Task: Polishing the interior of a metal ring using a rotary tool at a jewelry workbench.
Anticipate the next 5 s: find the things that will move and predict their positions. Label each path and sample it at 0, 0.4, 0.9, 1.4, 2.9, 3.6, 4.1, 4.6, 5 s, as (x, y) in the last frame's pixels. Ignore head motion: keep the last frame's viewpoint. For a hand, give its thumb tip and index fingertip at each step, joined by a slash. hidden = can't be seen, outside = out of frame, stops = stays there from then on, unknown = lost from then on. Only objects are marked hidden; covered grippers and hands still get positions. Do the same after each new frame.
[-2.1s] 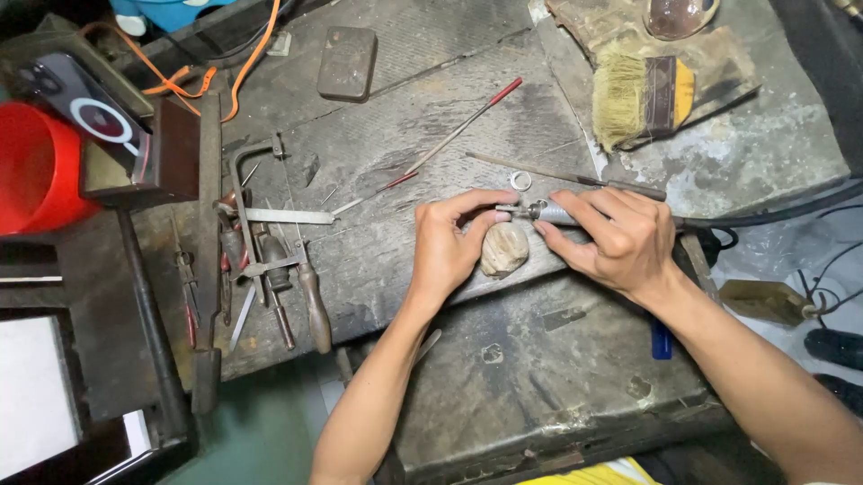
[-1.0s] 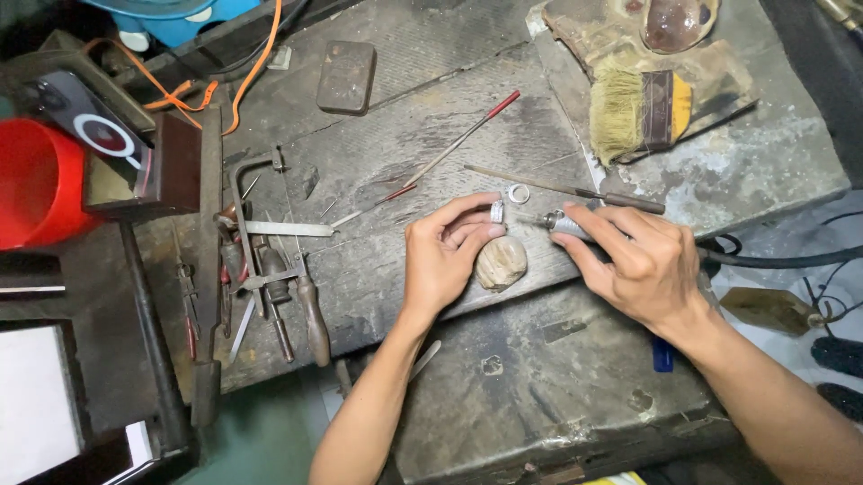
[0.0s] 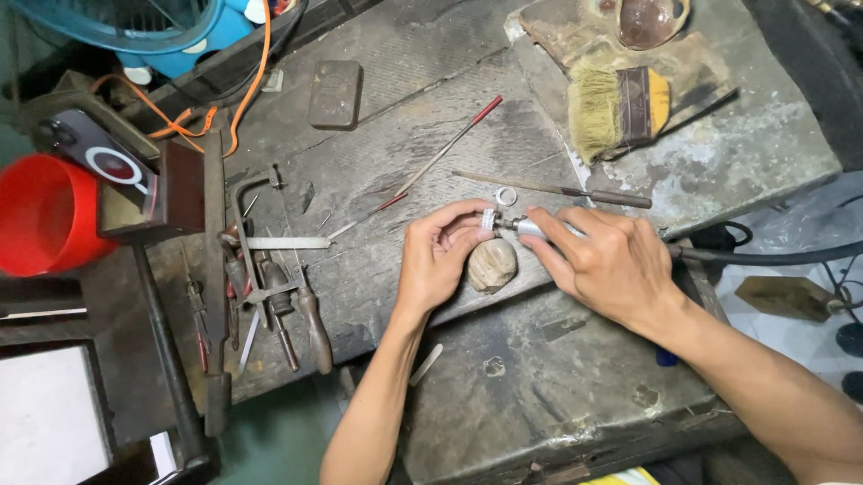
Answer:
left hand: (492, 231)/(489, 202) (491, 229)/(491, 203) (491, 231)/(488, 206) (491, 229)/(490, 206) (495, 228)/(494, 200) (495, 227)/(493, 204) (488, 226)/(484, 207) (489, 227)/(475, 212) (488, 227)/(474, 212)

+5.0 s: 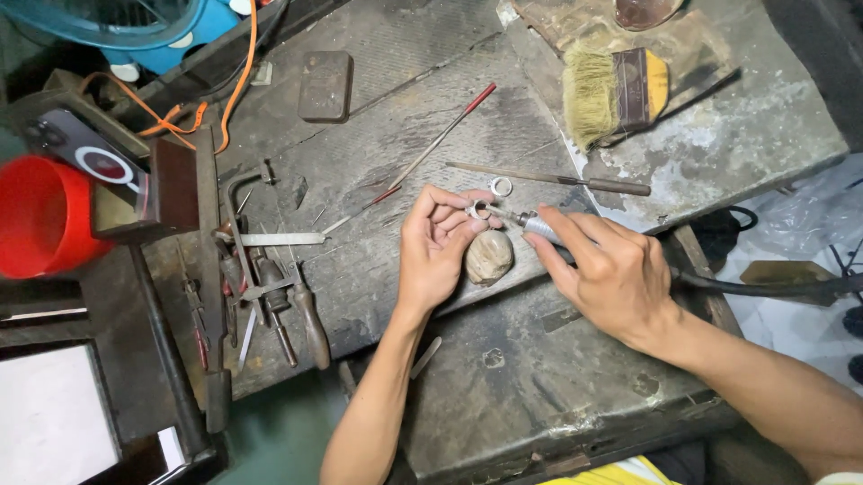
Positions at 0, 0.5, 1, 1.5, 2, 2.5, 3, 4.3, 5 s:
left hand: (482, 219)/(468, 205) (483, 220)/(481, 194) (485, 220)/(481, 196) (484, 223)/(466, 214) (484, 222)/(467, 211) (483, 219)/(476, 199) (483, 222)/(476, 190) (487, 219)/(493, 196) (490, 223)/(486, 194)

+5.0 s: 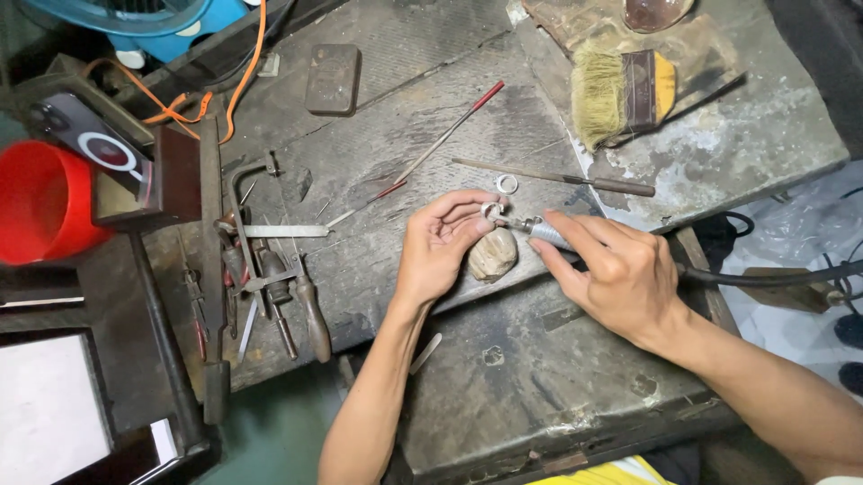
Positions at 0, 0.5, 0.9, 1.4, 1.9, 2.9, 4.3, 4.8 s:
wide silver ring: (492, 212) (473, 205) (485, 209) (487, 214) stops
left hand: (496, 219)/(493, 190) (485, 213)/(485, 185) (492, 219)/(486, 195) (490, 222)/(479, 210) (491, 222)/(476, 218) (491, 223)/(476, 219) (491, 215)/(493, 190) (491, 218)/(491, 195)
right hand: (538, 238)/(546, 220) (553, 228)/(560, 211) (553, 227)/(560, 209) (540, 234)/(549, 218) (541, 237)/(549, 222) (533, 237)/(543, 222) (538, 238)/(549, 220) (539, 236)/(550, 219)

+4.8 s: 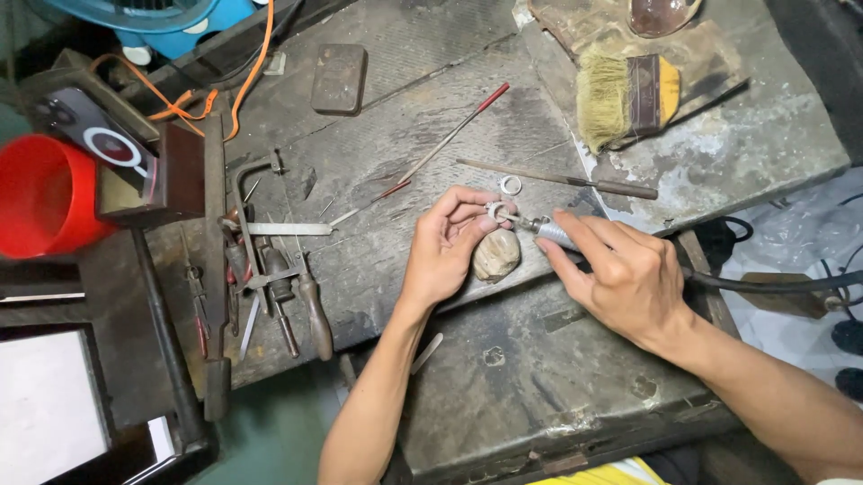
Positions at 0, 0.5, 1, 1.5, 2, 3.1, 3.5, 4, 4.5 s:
left hand: (495, 218)/(496, 195) (493, 220)/(482, 215) (495, 221)/(480, 218) (488, 216)/(484, 192) (495, 221)/(492, 192) (492, 213)/(504, 192) (492, 211)/(506, 193) (493, 217)/(501, 193) (494, 218)/(498, 194)

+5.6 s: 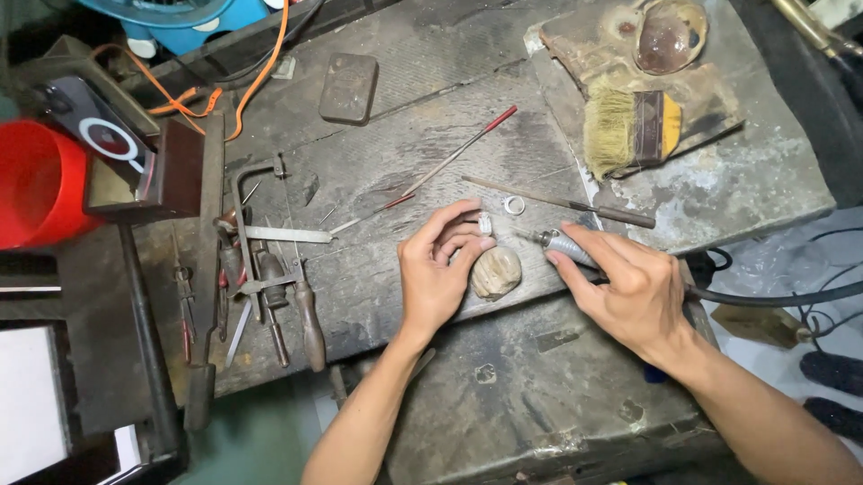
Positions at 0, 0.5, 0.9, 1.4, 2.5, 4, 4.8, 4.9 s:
silver rotary tool handpiece with black flexible shaft: (570, 247) (568, 248) (566, 246) (566, 248) (565, 248) (551, 248) (542, 248) (545, 244)
left hand: (490, 238)/(475, 202) (492, 237)/(469, 191) (493, 235)/(485, 211) (494, 237)/(481, 205) (493, 237)/(478, 203) (495, 239)/(492, 212) (496, 240)/(496, 217) (496, 241)/(496, 218)
right hand: (560, 252)/(564, 234) (555, 253)/(560, 233) (555, 252)/(558, 231) (556, 254)/(559, 235) (554, 254)/(558, 234) (545, 254)/(542, 240) (536, 256)/(535, 239) (538, 250)/(537, 232)

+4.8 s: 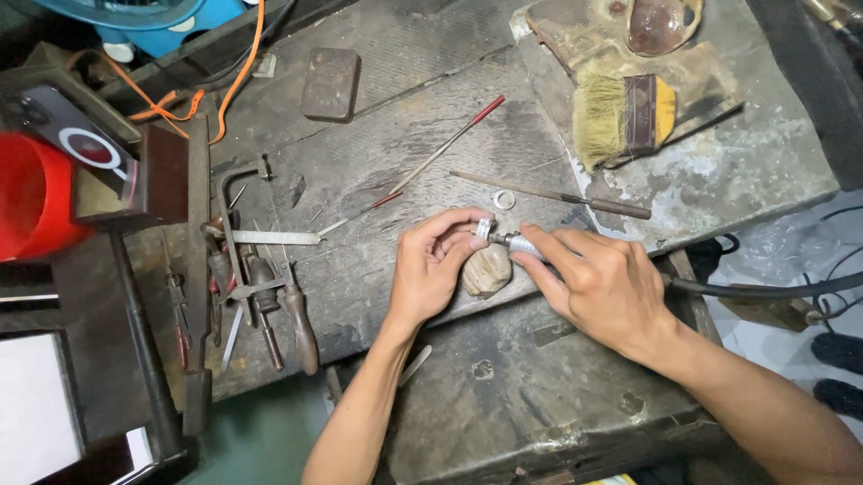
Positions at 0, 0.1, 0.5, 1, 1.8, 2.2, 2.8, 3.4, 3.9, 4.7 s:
wide silver ring: (483, 229) (483, 228) (483, 229) (466, 215) (488, 227) (488, 228) (487, 229) (481, 225) (480, 221) (469, 231)
silver rotary tool handpiece with black flexible shaft: (530, 245) (533, 241) (534, 241) (557, 241) (536, 246) (537, 243) (542, 250) (554, 247) (562, 237) (549, 238)
left hand: (485, 237)/(484, 213) (485, 238)/(484, 214) (485, 237)/(484, 213) (451, 216)/(465, 197) (489, 236)/(490, 210) (490, 236)/(492, 211) (488, 236)/(488, 215) (482, 235)/(479, 209) (475, 229)/(476, 199) (478, 236)/(460, 202)
right hand: (524, 253)/(523, 237) (526, 247)/(525, 229) (526, 250)/(527, 230) (549, 249)/(551, 231) (531, 254)/(531, 235) (528, 252)/(533, 231) (533, 258)/(536, 238) (547, 257)/(546, 237) (552, 244)/(552, 223) (536, 243)/(546, 224)

